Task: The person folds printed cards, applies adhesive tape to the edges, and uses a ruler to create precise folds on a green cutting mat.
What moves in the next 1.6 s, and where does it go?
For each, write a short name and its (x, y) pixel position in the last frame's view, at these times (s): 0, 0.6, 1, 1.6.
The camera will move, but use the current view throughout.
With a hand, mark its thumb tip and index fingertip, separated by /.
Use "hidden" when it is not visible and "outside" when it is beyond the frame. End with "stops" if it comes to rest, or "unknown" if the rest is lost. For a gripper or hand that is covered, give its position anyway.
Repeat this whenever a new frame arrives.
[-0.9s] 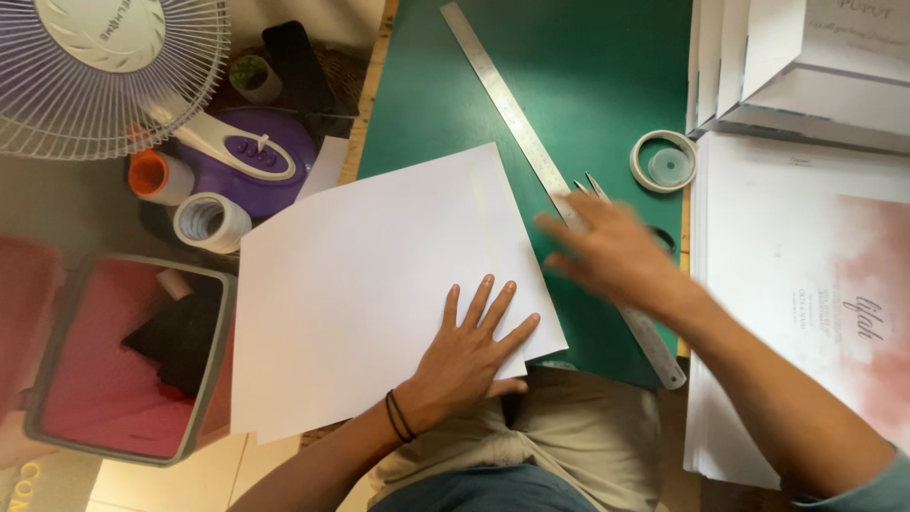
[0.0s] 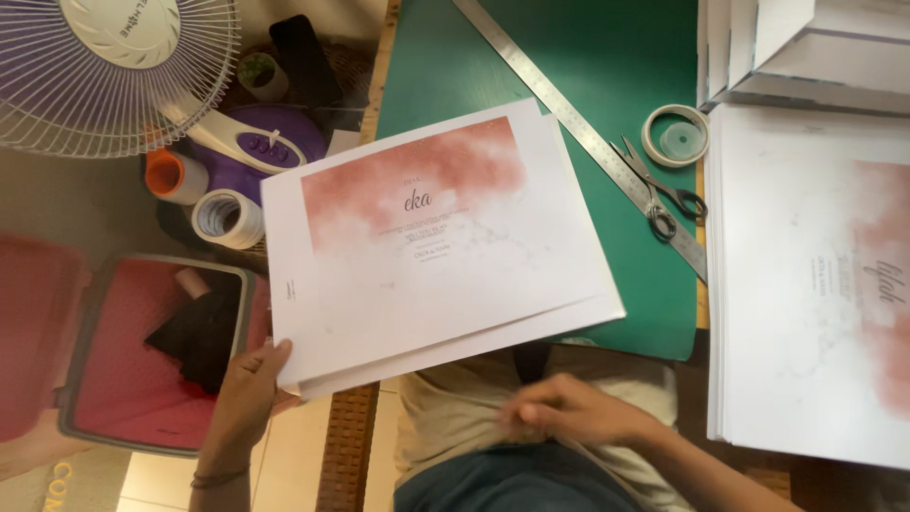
white printed card sheets with pink 'eka' design: (438, 245) (550, 324) (581, 251) (635, 347)
left hand: (291, 343)/(305, 338) (380, 292)/(353, 234) (427, 229)/(426, 212) (398, 294)/(352, 249)
right hand: (533, 389)/(517, 404) (705, 280)/(685, 272) (732, 277)/(715, 263) (892, 310)/(882, 271)

